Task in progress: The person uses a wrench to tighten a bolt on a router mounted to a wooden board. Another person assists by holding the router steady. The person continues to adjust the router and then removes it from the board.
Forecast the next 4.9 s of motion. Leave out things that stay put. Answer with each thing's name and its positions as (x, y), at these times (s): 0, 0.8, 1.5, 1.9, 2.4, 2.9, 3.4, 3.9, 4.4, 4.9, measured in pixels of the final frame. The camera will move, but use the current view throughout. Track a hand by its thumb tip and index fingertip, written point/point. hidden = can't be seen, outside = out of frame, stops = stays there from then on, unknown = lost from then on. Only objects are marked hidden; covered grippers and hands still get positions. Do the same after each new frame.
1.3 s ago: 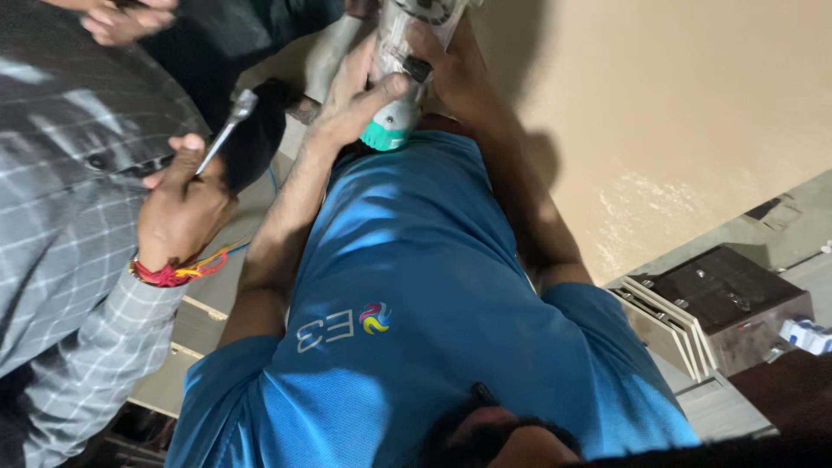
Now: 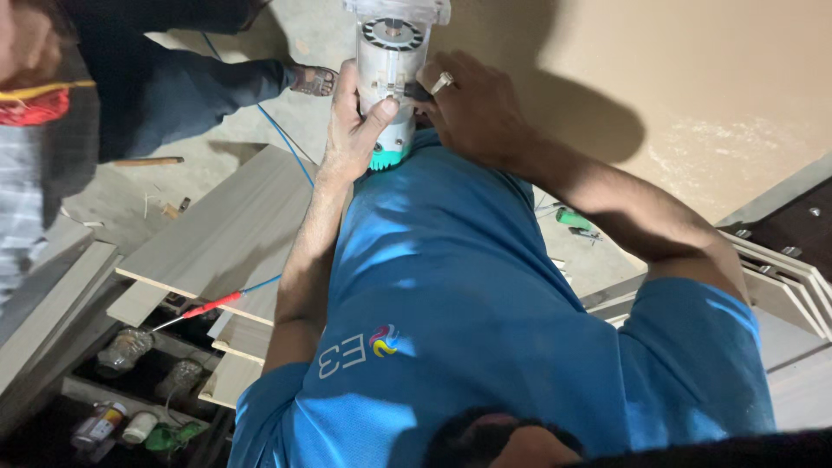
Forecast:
left hand: (396, 101)/(382, 66) (393, 102)/(367, 46) (379, 108)/(360, 48) (379, 106)/(371, 51) (381, 100)/(364, 42) (384, 94)/(379, 45) (384, 90)/(380, 43) (391, 98)/(384, 51) (385, 102)/(373, 53) (387, 96)/(360, 54)
right hand: (417, 106)/(425, 77) (402, 124)/(424, 53) (394, 120)/(408, 22) (397, 113)/(405, 30) (398, 107)/(405, 32) (401, 102)/(410, 32) (423, 89)/(431, 62) (431, 78)/(438, 84) (428, 71)/(439, 80) (434, 66)/(431, 73)

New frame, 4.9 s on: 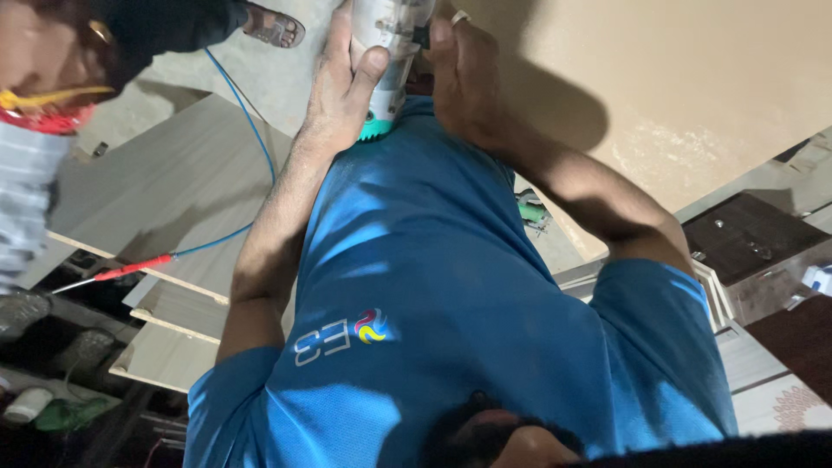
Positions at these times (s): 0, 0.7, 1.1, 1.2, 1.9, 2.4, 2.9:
green and silver trim router with clear base: (387, 36) (411, 46) (391, 50) (386, 53) (424, 45) (491, 28) (570, 52)
left hand: (385, 54)/outside (406, 71)/(378, 3) (385, 69)/(374, 17) (386, 76)/(377, 24) (431, 105)/(392, 44) (473, 104)/(486, 33) (580, 27)/(578, 77)
right hand: (441, 30)/(433, 37) (446, 59)/(448, 65) (433, 61)/(436, 51) (428, 70)/(425, 54) (474, 64)/(469, 108) (528, 116)/(513, 121) (518, 132)/(542, 144)

